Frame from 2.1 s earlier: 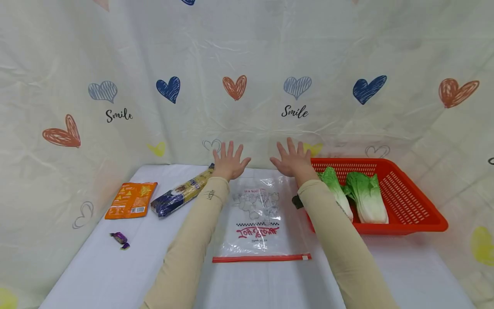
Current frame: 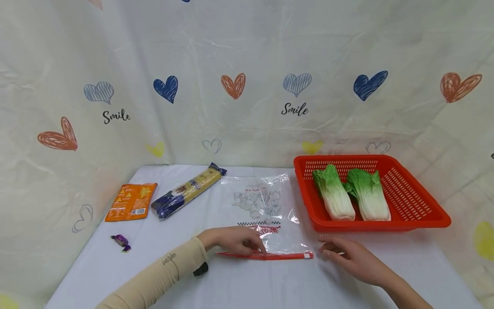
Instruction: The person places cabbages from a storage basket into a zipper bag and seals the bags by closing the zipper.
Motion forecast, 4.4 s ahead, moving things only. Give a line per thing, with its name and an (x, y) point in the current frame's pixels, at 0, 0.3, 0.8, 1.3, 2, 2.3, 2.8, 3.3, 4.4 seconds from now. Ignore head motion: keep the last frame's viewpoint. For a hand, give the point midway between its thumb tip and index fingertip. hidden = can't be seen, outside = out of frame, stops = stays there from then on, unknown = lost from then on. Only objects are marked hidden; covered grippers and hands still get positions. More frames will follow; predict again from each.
clear zipper bag with red zip: (261, 215) (259, 205) (256, 188) (243, 168) (268, 171) (268, 171) (269, 169) (266, 180) (267, 171)
left hand: (265, 255) (261, 234) (253, 184) (243, 154) (272, 172) (267, 161) (267, 147) (266, 166) (262, 156)
right hand: (327, 249) (323, 248) (301, 234) (293, 199) (284, 167) (285, 169) (294, 168) (289, 170) (294, 170)

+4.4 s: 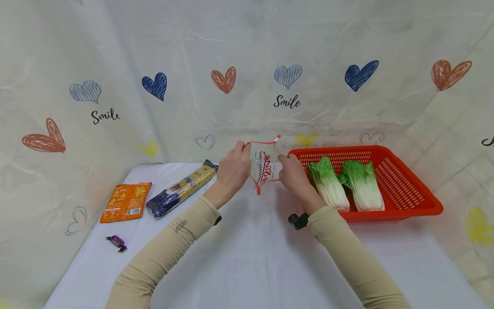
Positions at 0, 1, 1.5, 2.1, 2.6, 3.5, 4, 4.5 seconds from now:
clear zipper bag with red zip: (261, 167) (254, 169) (255, 170) (254, 170) stops
green and white cabbage: (329, 185) (329, 185) (329, 185) (329, 185) (325, 185) (327, 167) (309, 148) (283, 144)
left hand: (255, 152) (257, 161) (261, 164) stops
right hand: (288, 164) (282, 168) (322, 148) (330, 176) (328, 181) (332, 160) (321, 141) (306, 137)

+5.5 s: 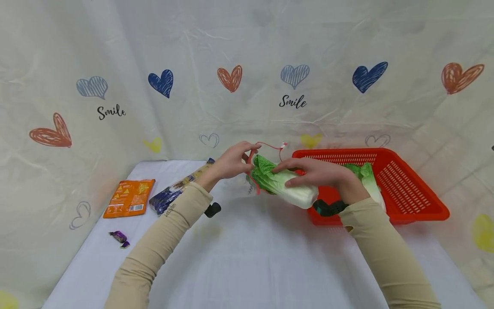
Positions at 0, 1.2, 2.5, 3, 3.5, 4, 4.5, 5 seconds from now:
clear zipper bag with red zip: (252, 170) (246, 168) (233, 150) (244, 153) (250, 163) stops
green and white cabbage: (283, 182) (265, 170) (264, 151) (261, 146) (256, 157) (253, 161) stops
left hand: (264, 156) (260, 146) (266, 154) (279, 164) (276, 175) (273, 174) stops
right hand: (286, 178) (279, 172) (287, 154) (283, 153) (277, 163) (276, 165) stops

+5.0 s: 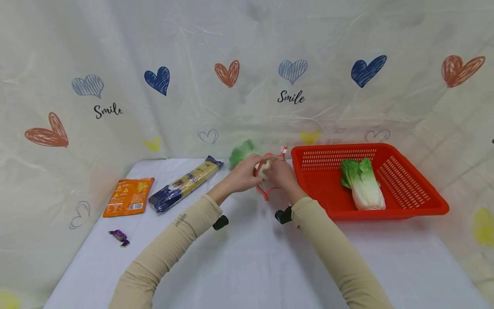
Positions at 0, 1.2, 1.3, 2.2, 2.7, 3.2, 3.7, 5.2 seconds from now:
clear zipper bag with red zip: (250, 161) (255, 170) stops
green and white cabbage: (364, 184) (364, 184) (364, 184) (364, 184) (359, 186) (358, 185) hidden (334, 159)
right hand: (273, 164) (346, 145) (351, 148) (373, 163) (363, 174) (363, 176) unknown

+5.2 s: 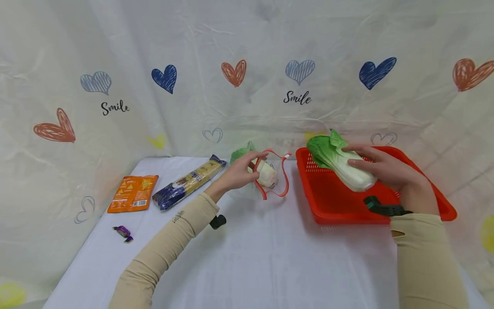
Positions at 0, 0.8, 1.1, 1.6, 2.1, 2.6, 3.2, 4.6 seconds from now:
clear zipper bag with red zip: (259, 170) (252, 169) (251, 169) (252, 169) (252, 169) (250, 168) stops
green and white cabbage: (255, 166) (251, 163) (250, 163) (251, 163) (251, 164) (247, 163) (243, 161) (245, 176)
green and white cabbage: (341, 160) (296, 182) (297, 182) (296, 181) (297, 173) (286, 172) (279, 180) (272, 167)
right hand: (354, 156) (310, 182) (311, 181) (311, 181) (307, 171) (292, 167) (279, 178) (287, 158)

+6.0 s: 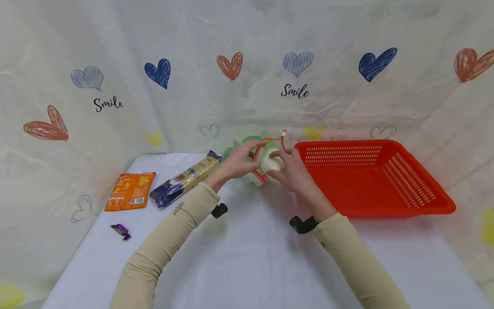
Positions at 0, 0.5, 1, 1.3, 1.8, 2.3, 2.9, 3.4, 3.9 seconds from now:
green and white cabbage: (238, 167) (232, 166) (233, 167) (238, 174) (236, 171) (234, 171) (238, 174) (238, 179) (239, 179)
right hand: (275, 164) (281, 152) (280, 154) (278, 158) (277, 156) (278, 152) (283, 157) (292, 150) (285, 153)

